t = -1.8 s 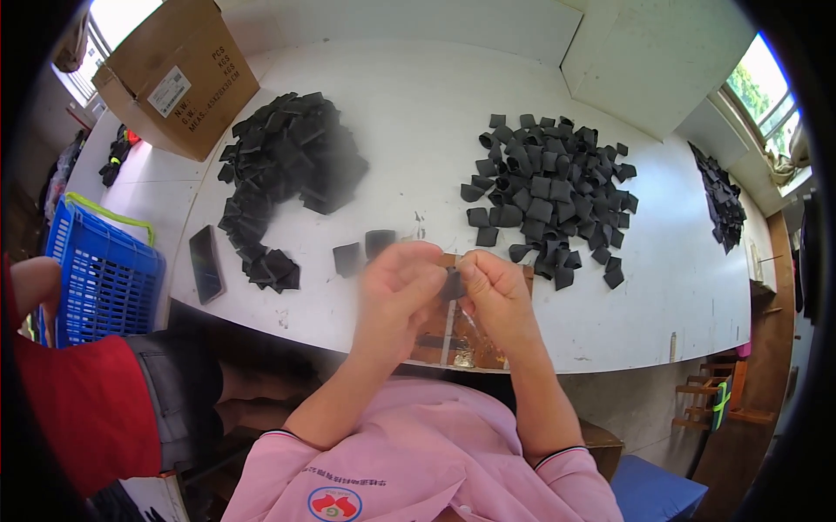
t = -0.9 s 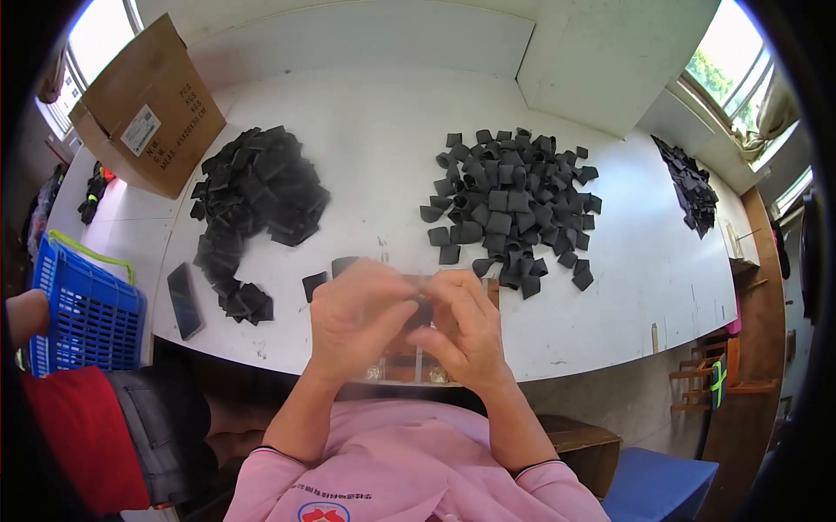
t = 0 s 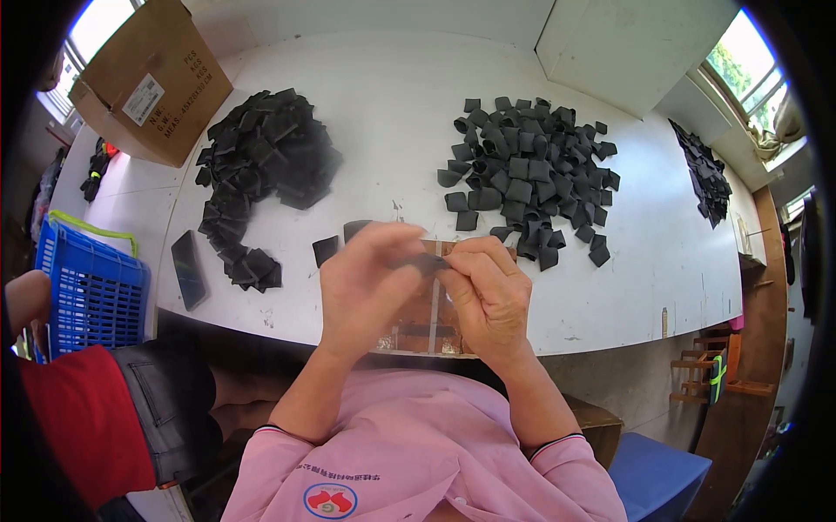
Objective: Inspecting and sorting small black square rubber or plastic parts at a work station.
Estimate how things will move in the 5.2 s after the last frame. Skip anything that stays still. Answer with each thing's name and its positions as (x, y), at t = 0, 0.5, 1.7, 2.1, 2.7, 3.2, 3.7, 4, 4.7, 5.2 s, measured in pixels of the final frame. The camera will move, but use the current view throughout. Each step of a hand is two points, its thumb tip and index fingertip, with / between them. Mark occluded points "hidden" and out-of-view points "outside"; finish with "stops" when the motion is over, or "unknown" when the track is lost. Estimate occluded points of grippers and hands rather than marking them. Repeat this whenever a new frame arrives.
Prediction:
black square sleeve piece: (325, 249) (325, 249) (317, 242) (326, 249) (408, 312) (410, 314) (425, 309) (430, 313) (427, 269) (413, 252)
left hand: (416, 270)/(415, 245) (416, 270)/(417, 257) (325, 251)/(320, 242) (322, 249)/(311, 247) (391, 307)/(390, 301) (433, 326)/(429, 321) (429, 309)/(421, 292) (427, 305)/(423, 292) (412, 257)/(399, 219) (368, 246)/(380, 246)
right hand: (442, 274)/(451, 263) (431, 274)/(435, 265) (529, 177)/(512, 182) (430, 321)/(426, 319) (421, 320)/(424, 308) (438, 329)/(448, 307) (452, 306)/(454, 297) (458, 302)/(447, 308) (443, 260)/(444, 268) (426, 277)/(445, 262)

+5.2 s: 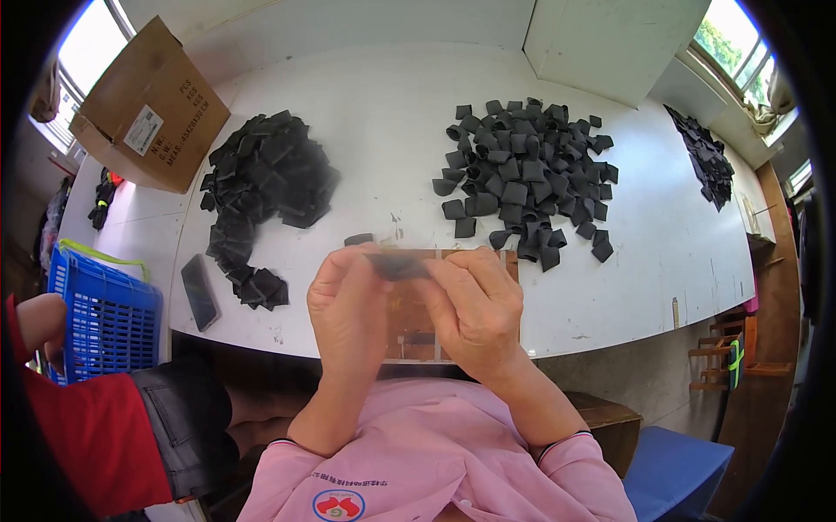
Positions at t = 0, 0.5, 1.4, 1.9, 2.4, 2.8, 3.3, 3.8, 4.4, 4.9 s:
black square sleeve piece: (397, 265) (413, 274) hidden hidden hidden hidden hidden hidden hidden hidden
black square sleeve piece: (359, 241) (359, 241) (359, 248) (370, 269) (425, 312) (419, 317) (434, 303) (427, 299) (440, 279) (408, 278)
left hand: (361, 261)/(372, 260) (409, 274)/(412, 260) (354, 241)/(343, 224) (372, 269)/(369, 260) (394, 309)/(390, 291) (402, 313)/(400, 315) (414, 313)/(405, 305) (396, 297)/(400, 270) (420, 279)/(421, 249) (377, 274)/(383, 271)
right hand: (420, 287)/(436, 271) (438, 285)/(440, 271) (493, 214)/(477, 217) (409, 328)/(417, 313) (438, 329)/(445, 329) (428, 347)/(440, 335) (445, 310)/(444, 301) (438, 279)/(439, 302) (435, 292)/(455, 257) (433, 291)/(439, 275)

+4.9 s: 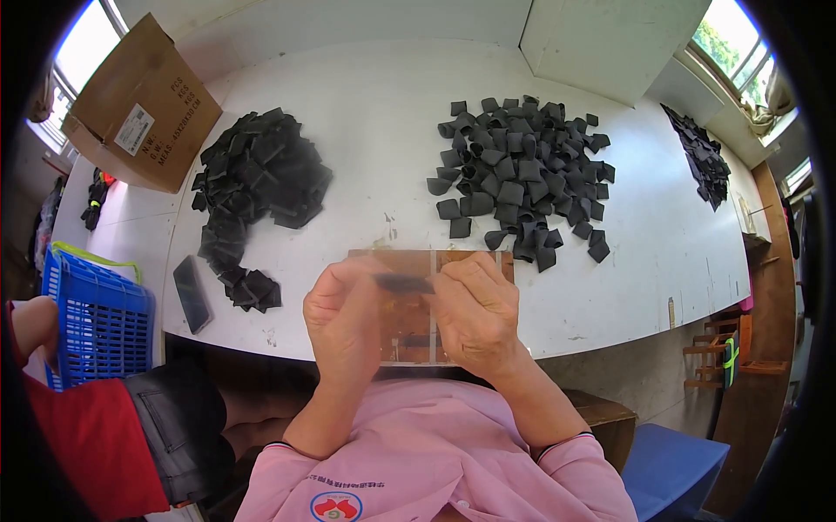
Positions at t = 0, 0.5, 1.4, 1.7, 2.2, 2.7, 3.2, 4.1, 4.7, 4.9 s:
black square sleeve piece: hidden hidden (357, 275) (398, 313) (408, 308) (411, 313) (417, 321) (420, 286) (420, 282) (439, 276)
left hand: (372, 280)/(378, 277) (407, 282)/(408, 271) (353, 289)/(353, 283) (385, 331)/(378, 310) (402, 332)/(396, 325) (407, 325)/(405, 320) (397, 310)/(396, 298) (395, 281)/(394, 266) (411, 280)/(413, 256) (428, 283)/(430, 268)
right hand: (429, 296)/(435, 280) (430, 291)/(437, 277) (418, 328)/(415, 329) (411, 317)/(402, 323) (418, 316)/(410, 321) (422, 324)/(421, 311) (435, 303)/(434, 318) (411, 310)/(432, 266) (440, 290)/(438, 277) (442, 284)/(447, 279)

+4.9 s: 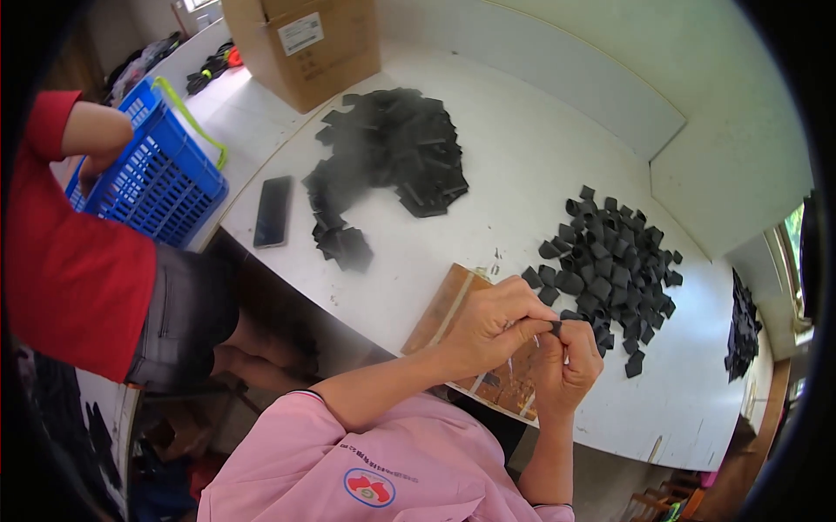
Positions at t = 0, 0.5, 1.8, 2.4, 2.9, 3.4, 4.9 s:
small bunch of black sleeve pieces: (344, 247) (342, 240) (455, 315) (477, 315) stops
black square sleeve piece: hidden hidden (442, 272) (508, 370) (516, 377) (518, 356) (534, 323)
left hand: (536, 326)/(547, 316) (364, 259)/(347, 225) (441, 273)/(434, 259) (477, 361)/(488, 364) (509, 364)/(507, 364) (511, 364)/(510, 360) (529, 310)/(532, 307)
right hand: (542, 333)/(548, 331) (554, 323)/(547, 318) (516, 339)/(517, 339) (502, 374)/(514, 359) (519, 375)/(522, 350) (516, 373)/(531, 360) (520, 338)/(547, 321)

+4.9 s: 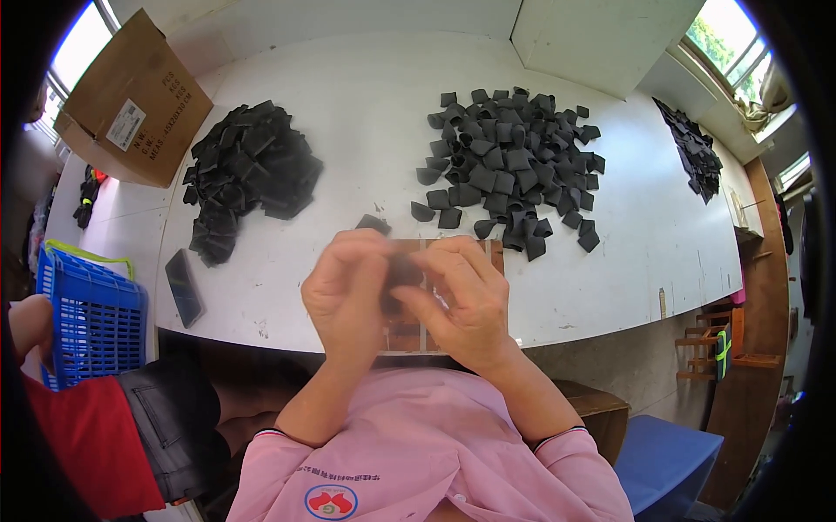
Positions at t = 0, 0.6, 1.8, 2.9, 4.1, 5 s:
black square sleeve piece: (404, 270) (400, 265) (454, 220) hidden hidden hidden
black square sleeve piece: (374, 226) (374, 226) (374, 226) (416, 303) (400, 280) (415, 261)
left hand: (386, 261)/(390, 255) (379, 264)/(380, 251) (370, 226)/(367, 210) (399, 304)/(399, 304) (370, 263)/(382, 239) (401, 258)/(402, 253)
right hand: (402, 291)/(418, 261) (423, 273)/(429, 263) (471, 212)/(464, 208) (434, 321)/(441, 307) (422, 243)/(424, 277) (408, 279)/(422, 254)

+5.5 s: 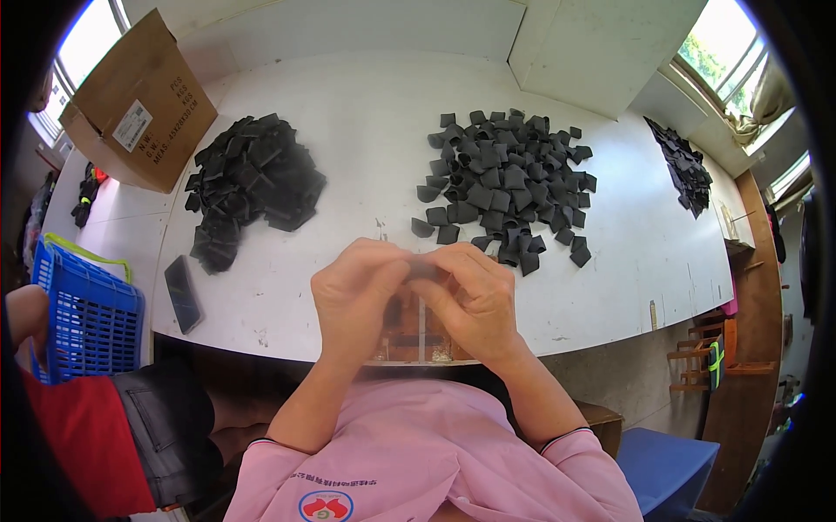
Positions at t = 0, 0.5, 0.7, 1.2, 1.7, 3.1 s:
black square sleeve piece: (421, 266) (410, 269) (395, 263) (413, 276) (406, 271) hidden
left hand: (410, 270)/(411, 260) (401, 274)/(404, 257) (358, 264)/(369, 252) (389, 275)/(395, 272) (387, 263)/(397, 247) (365, 296)/(365, 298)
right hand: (420, 284)/(423, 268) (417, 284)/(421, 270) (418, 281)/(422, 270) (418, 288)/(426, 280) (413, 288)/(428, 283) (417, 327)/(419, 325)

